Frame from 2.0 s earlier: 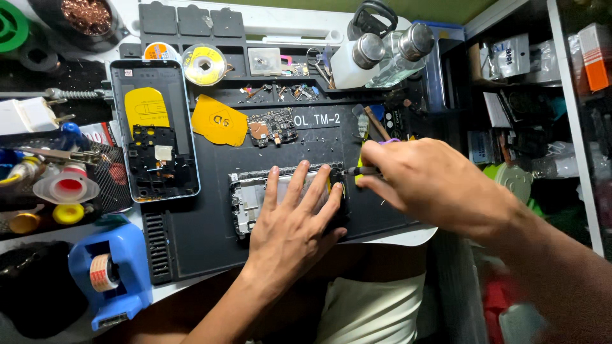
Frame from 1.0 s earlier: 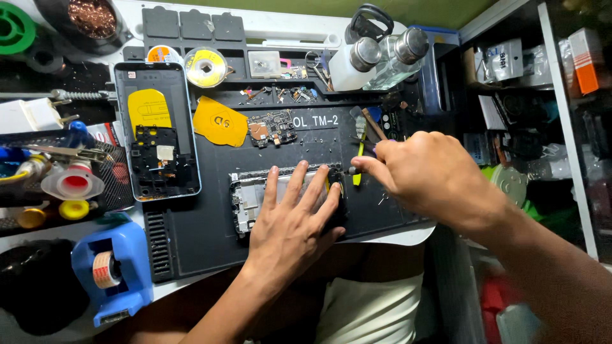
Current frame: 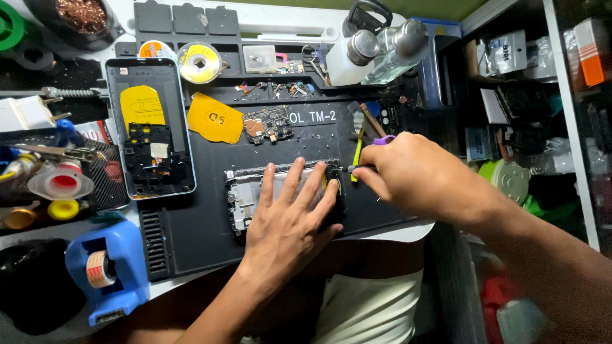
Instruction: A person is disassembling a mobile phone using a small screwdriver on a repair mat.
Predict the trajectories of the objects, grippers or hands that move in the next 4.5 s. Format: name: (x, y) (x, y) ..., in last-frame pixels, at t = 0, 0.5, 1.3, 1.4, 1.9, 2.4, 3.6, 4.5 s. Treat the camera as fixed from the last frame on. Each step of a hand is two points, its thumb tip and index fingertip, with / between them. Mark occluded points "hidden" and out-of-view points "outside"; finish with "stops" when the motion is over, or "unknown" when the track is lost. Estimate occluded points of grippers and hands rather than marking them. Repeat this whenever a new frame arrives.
right hand: (356, 173)/(372, 175) (354, 168)/(374, 166) (352, 173)/(366, 170) (370, 182)/(365, 187) (357, 166)/(363, 171) (362, 154)/(361, 156) (354, 164)/(355, 150) (351, 179)/(349, 170)

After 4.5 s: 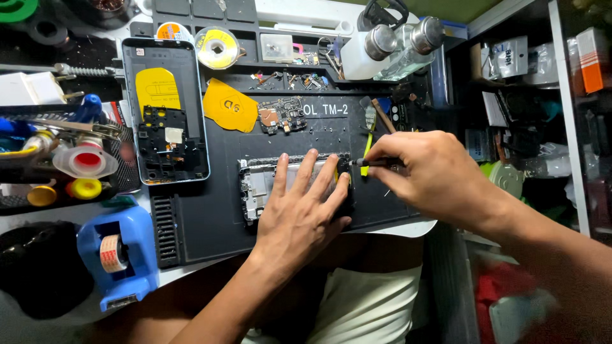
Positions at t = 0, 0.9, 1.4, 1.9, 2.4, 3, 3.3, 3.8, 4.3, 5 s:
small black and silver screwdriver: (379, 162) (379, 162) (359, 162) (368, 163) (360, 165) (371, 159) (363, 163) stops
right hand: (368, 172)/(366, 163) (362, 172)/(376, 148) (368, 166)/(376, 173) (370, 164)/(381, 171) (365, 169)/(383, 162) (377, 161)/(375, 164) (374, 171)/(373, 154) (358, 160)/(367, 157) (357, 177)/(350, 163) (371, 159)/(369, 144)

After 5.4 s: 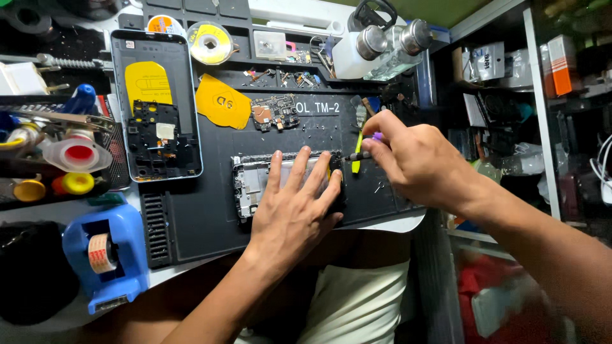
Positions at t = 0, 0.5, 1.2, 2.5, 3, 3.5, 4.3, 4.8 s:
small black and silver screwdriver: (361, 156) (359, 157) (370, 157) (385, 175) (397, 164) (392, 153) (383, 148) (382, 141)
left hand: (338, 216)/(337, 176) (337, 215)/(337, 175) (337, 216)/(336, 176) (350, 196)/(346, 164) (352, 191)/(348, 162) (351, 187)/(343, 163) stops
right hand: (370, 146)/(363, 134) (369, 150)/(363, 136) (371, 161)/(356, 136) (377, 179)/(385, 176) (398, 167)/(408, 158) (388, 157)/(407, 145) (373, 158)/(400, 126) (374, 151)/(400, 129)

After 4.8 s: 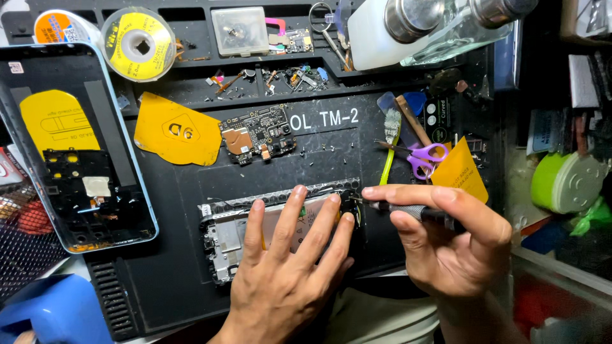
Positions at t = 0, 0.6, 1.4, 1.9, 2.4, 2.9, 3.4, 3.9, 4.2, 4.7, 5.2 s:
small black and silver screwdriver: (411, 211) (400, 217) (383, 226) (394, 238) (394, 231) (392, 237) (383, 238) hidden hidden hidden hidden
left hand: (356, 254)/(350, 217) (352, 260)/(350, 224) (365, 228)/(381, 212) (374, 231)/(383, 214) (373, 223)/(389, 209) (385, 232)/(373, 216) (378, 225)/(376, 216) (373, 219)/(373, 214) (367, 218)/(396, 210) (367, 215)/(392, 209) (365, 213)/(347, 227)
right hand: (397, 220)/(445, 203) (384, 244)/(370, 233) (403, 246)/(395, 210) (390, 290)/(401, 225) (422, 259)/(426, 234) (373, 279)/(398, 245) (371, 282)/(380, 234) (377, 254)/(371, 214) (396, 234)/(374, 190) (396, 235)/(371, 192) (376, 269)/(349, 222)

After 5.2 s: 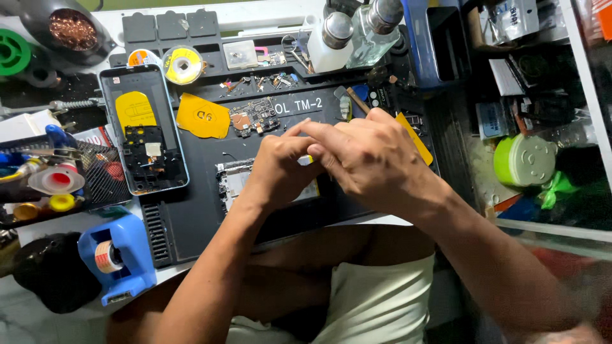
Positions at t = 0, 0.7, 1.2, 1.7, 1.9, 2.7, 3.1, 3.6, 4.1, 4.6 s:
small black and silver screwdriver: hidden hidden hidden hidden hidden hidden (336, 150) (361, 136) (385, 122) (371, 164)
left hand: (325, 153)/(314, 163) (326, 159)/(322, 152) (327, 157)/(332, 151) (330, 157)/(330, 155) (330, 153)/(332, 154) (323, 162)/(328, 146) (310, 182)/(304, 150) (305, 190)/(297, 165) (308, 192)/(295, 166) (317, 195)/(306, 165)
right hand: (313, 147)/(300, 130) (316, 142)/(296, 127) (315, 147)/(301, 131) (321, 147)/(314, 128) (319, 155)/(320, 129) (313, 150)/(331, 146) (335, 151)/(322, 131) (324, 161)/(314, 140) (393, 132)/(402, 131) (369, 169)/(373, 167)

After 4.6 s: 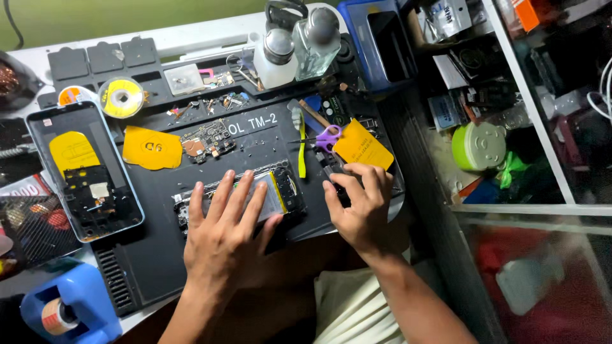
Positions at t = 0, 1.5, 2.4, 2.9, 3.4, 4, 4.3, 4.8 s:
rectangular yellow plastic card: (362, 148) (342, 150) (337, 154) (335, 155) (334, 162) stops
left hand: (279, 213)/(264, 185) (272, 222)/(258, 191) (266, 227)/(248, 194) (265, 226)/(245, 197) (263, 229)/(242, 201) (263, 221)/(258, 186) (256, 219)/(254, 190) (254, 228)/(233, 209)
right hand: (328, 180)/(331, 178) (355, 141)/(361, 123) (345, 156)/(345, 146) (345, 156)/(345, 144) unknown

